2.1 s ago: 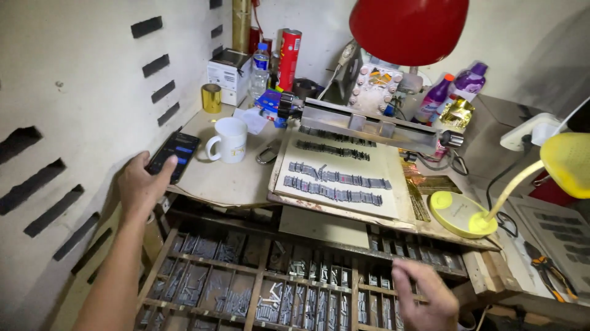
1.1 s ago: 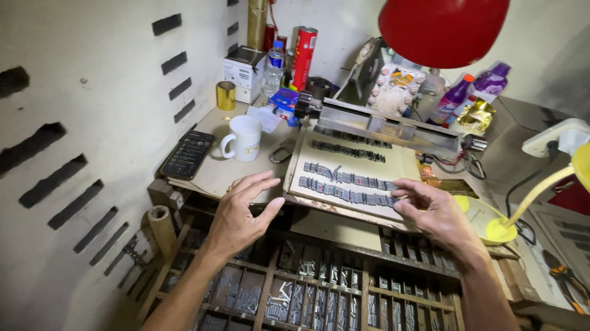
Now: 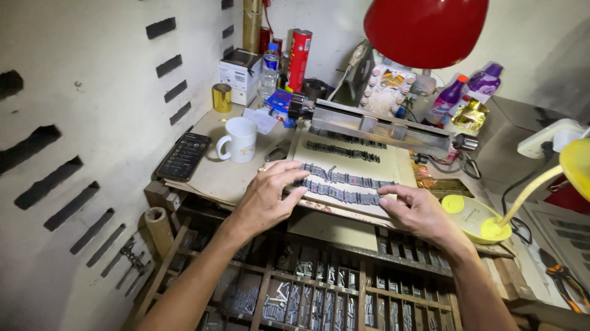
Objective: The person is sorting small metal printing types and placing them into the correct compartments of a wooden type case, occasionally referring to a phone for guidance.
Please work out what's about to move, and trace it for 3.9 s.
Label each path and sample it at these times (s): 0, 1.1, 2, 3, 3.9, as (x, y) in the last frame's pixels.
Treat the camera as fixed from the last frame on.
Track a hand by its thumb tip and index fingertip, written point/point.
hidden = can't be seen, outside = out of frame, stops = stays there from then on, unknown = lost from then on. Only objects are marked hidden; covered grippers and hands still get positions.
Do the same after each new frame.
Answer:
left hand: (303, 189)/(310, 174) (310, 179)/(315, 168) (303, 187)/(309, 170) (274, 158)/(283, 155) (316, 183)/(323, 172)
right hand: (387, 207)/(377, 197) (363, 200)/(354, 192) (353, 194)/(345, 186) (339, 184)/(333, 183) (425, 170)/(414, 169)

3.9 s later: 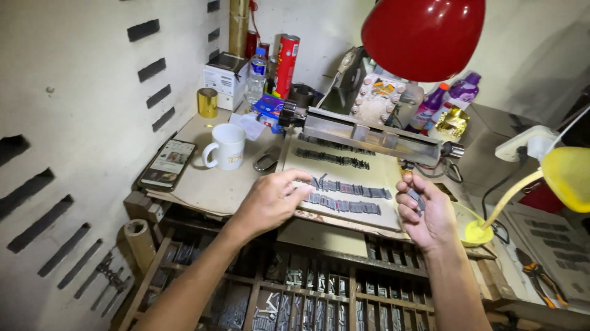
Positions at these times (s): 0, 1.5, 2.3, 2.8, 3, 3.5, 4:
handful of grey metal type spacers: (416, 198) hidden hidden (386, 169) (408, 191) hidden hidden
left hand: (307, 191)/(314, 180) (292, 155)/(295, 154) (301, 177)/(306, 167) (302, 167)/(304, 162) (279, 145)/(283, 147) (302, 174)/(308, 164) (322, 180)/(326, 173)
right hand: (414, 176)/(403, 175) (375, 198)/(367, 188) (366, 194)/(359, 186) (392, 173)/(384, 168) (417, 166)/(404, 170) (359, 195)/(352, 188) (368, 192)/(359, 183)

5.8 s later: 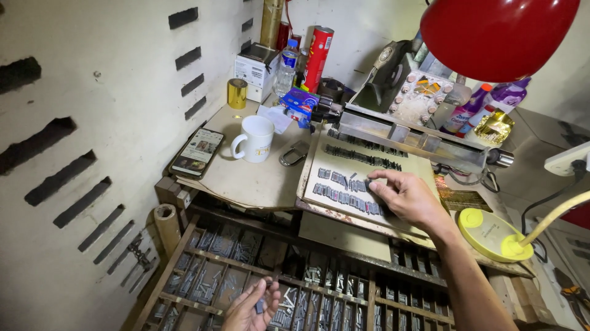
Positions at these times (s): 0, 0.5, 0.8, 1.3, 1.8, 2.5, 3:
small bunch of grey metal type spacers: (261, 304) (262, 316) outside outside outside hidden hidden
handful of grey metal type spacers: hidden hidden (417, 298) outside outside hidden hidden
left hand: (261, 284)/(271, 280) (265, 300)/(272, 296) (266, 316)/(273, 312) outside (333, 330)/outside unknown
right hand: (374, 186)/(368, 182) (400, 182)/(394, 183) (409, 271)/(404, 285) outside outside (420, 219)/(414, 208) (368, 192)/(363, 188)

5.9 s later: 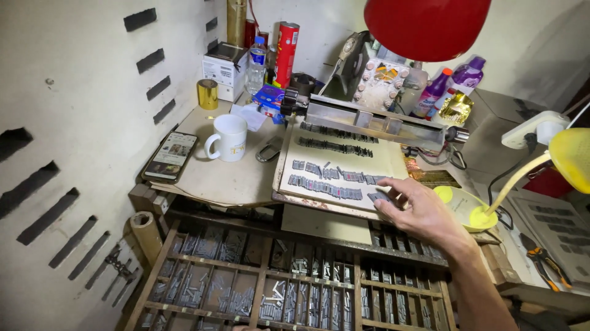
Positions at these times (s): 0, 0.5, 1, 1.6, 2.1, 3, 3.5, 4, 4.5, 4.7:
short line of metal type: (379, 197) (377, 196) (378, 201) outside outside outside outside outside stops
single metal type piece: hidden hidden hidden hidden hidden hidden hidden outside (451, 319) hidden
right hand: (379, 203)/(375, 186) (375, 204)/(377, 180) (379, 211)/(381, 190) outside outside (385, 326)/outside (439, 314)/(438, 311) outside (444, 319)/(440, 320) (432, 311)/(437, 306)

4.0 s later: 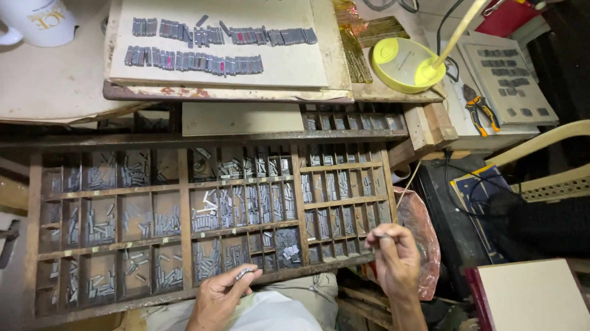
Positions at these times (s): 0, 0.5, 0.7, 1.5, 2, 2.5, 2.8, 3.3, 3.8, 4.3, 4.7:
short line of metal type: (243, 273) (242, 276) (239, 274) (220, 263) (201, 272) (210, 273) (218, 270) (225, 266) (233, 256) (251, 257) (247, 262)
single metal type piece: (379, 238) (393, 185) hidden hidden hidden hidden hidden hidden hidden hidden hidden
left hand: (249, 276)/(255, 265) (247, 278)/(251, 266) (243, 275)/(248, 266) (222, 266)/(232, 256) (207, 278)/(211, 254) (218, 277)/(218, 254) (221, 276)/(226, 259) (228, 269)/(239, 264) (236, 262)/(244, 246) (252, 262)/(259, 244) (249, 266)/(253, 246)
right hand: (386, 241)/(384, 235) (387, 187)/(384, 187) (375, 184)/(380, 177) (273, 253)/(276, 254) (220, 277)/(211, 262) (224, 275)/(215, 262) (231, 268)/(229, 263) (318, 231)/(317, 225) (347, 159)/(349, 151) (265, 263)/(261, 251) (257, 267)/(253, 253)

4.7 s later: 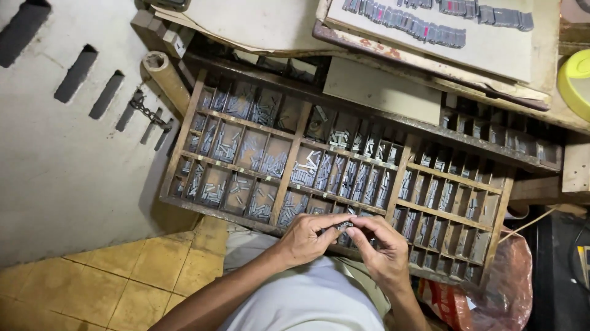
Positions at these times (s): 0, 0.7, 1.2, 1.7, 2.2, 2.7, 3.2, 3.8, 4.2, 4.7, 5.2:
short line of metal type: (342, 225) (324, 220) (327, 228) (325, 226) (325, 223) (325, 224) (325, 226) (325, 227) (339, 228) (340, 233) (342, 233)
single metal type piece: hidden (396, 230) (365, 218) (366, 224) hidden hidden hidden hidden hidden hidden hidden
left hand: (342, 229)/(352, 214) (329, 225)/(337, 216) (332, 232)/(339, 226) (332, 232)/(340, 225) (329, 229)/(338, 217) (326, 230)/(335, 212) (324, 232)/(336, 214) (328, 232)/(338, 223) (340, 233)/(352, 224) (341, 237)/(354, 219) (343, 238)/(354, 217)
right hand: (350, 234)/(351, 220) (396, 234)/(394, 231) (366, 223)/(376, 206) (365, 231)/(386, 214) (329, 192)/(323, 191) (337, 232)/(333, 219) (335, 234)/(331, 220) (379, 226)/(374, 222) (465, 206)/(469, 200) (349, 243)/(349, 226) (349, 240)/(346, 228)

